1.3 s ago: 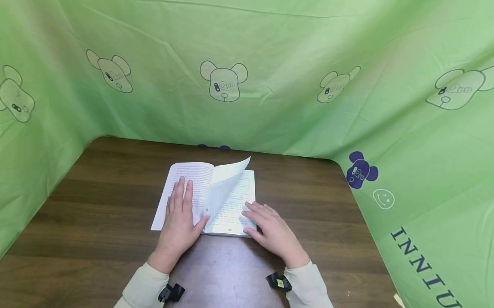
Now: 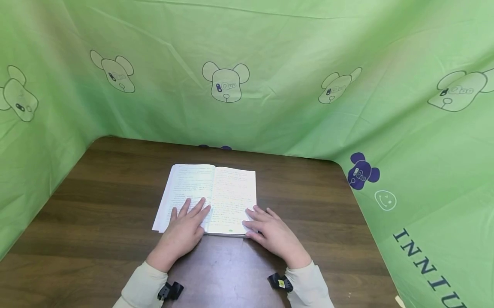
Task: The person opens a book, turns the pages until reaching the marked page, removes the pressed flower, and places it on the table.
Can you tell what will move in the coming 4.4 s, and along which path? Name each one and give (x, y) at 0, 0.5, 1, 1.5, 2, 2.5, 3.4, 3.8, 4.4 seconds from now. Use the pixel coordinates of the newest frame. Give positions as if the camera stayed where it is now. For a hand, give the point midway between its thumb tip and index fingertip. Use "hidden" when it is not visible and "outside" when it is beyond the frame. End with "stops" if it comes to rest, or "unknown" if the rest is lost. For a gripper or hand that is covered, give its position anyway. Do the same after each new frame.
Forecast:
left hand: (218, 215) (221, 218) (230, 225) (230, 224) (229, 222) (223, 208) (221, 206) (223, 215) (221, 217)
right hand: (258, 229) (261, 232) (261, 226) (261, 222) (265, 214) (267, 211) (259, 222) (256, 225) (256, 227)

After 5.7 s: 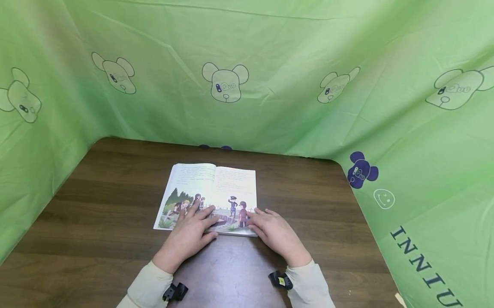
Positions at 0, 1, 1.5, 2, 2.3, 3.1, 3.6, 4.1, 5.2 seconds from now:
left hand: (232, 225) (228, 217) (217, 201) (218, 204) (220, 210) (220, 215) unknown
right hand: (262, 226) (266, 208) (260, 217) (256, 222) (256, 223) (254, 225) (255, 224) (259, 228) (260, 221)

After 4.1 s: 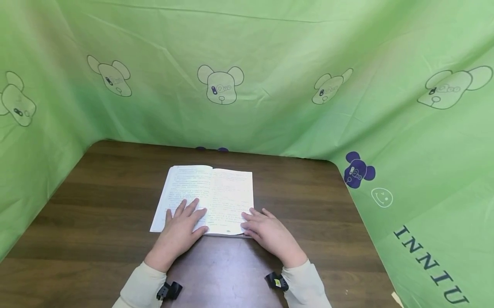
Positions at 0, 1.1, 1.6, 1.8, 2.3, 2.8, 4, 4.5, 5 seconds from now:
left hand: (219, 219) (227, 225) (224, 215) (219, 207) (214, 203) (216, 205) (217, 214) (218, 215) (226, 225)
right hand: (257, 230) (258, 223) (262, 207) (257, 216) unknown

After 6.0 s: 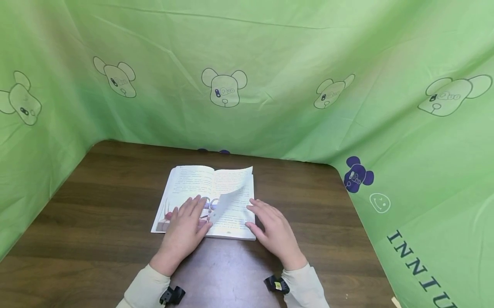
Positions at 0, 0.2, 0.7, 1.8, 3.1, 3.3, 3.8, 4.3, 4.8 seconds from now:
left hand: (221, 212) (217, 205) (212, 205) (211, 217) (226, 227) (230, 230) (228, 226) (218, 206) (215, 205)
right hand: (260, 216) (255, 222) (253, 228) (255, 229) (260, 234) (259, 227) (259, 220) (257, 221) (254, 230)

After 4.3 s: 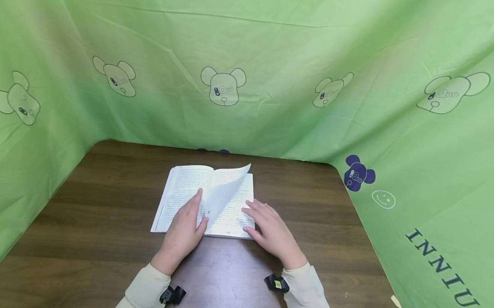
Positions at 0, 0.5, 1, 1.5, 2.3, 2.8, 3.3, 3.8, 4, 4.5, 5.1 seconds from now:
left hand: (217, 204) (214, 204) (216, 214) (214, 215) (220, 218) (225, 222) (227, 224) (222, 217) (220, 210) (213, 204) (214, 209)
right hand: (257, 219) (253, 229) (255, 230) (255, 231) (260, 233) (257, 223) (258, 223) (263, 213) (260, 217) (255, 225) (256, 229)

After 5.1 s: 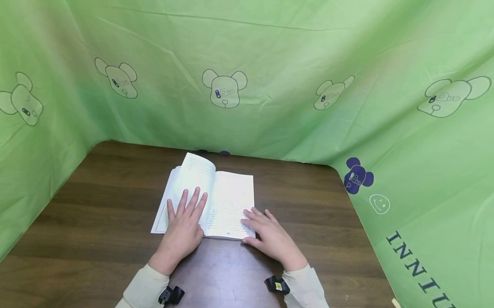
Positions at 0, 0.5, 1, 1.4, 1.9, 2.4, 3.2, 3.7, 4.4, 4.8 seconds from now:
left hand: (215, 210) (214, 217) (219, 218) (221, 221) (227, 231) (221, 216) (212, 207) (214, 215) (217, 216) (221, 221)
right hand: (255, 230) (256, 232) (259, 234) (260, 233) (259, 227) (261, 217) (255, 231) (255, 232) (259, 234) (260, 233)

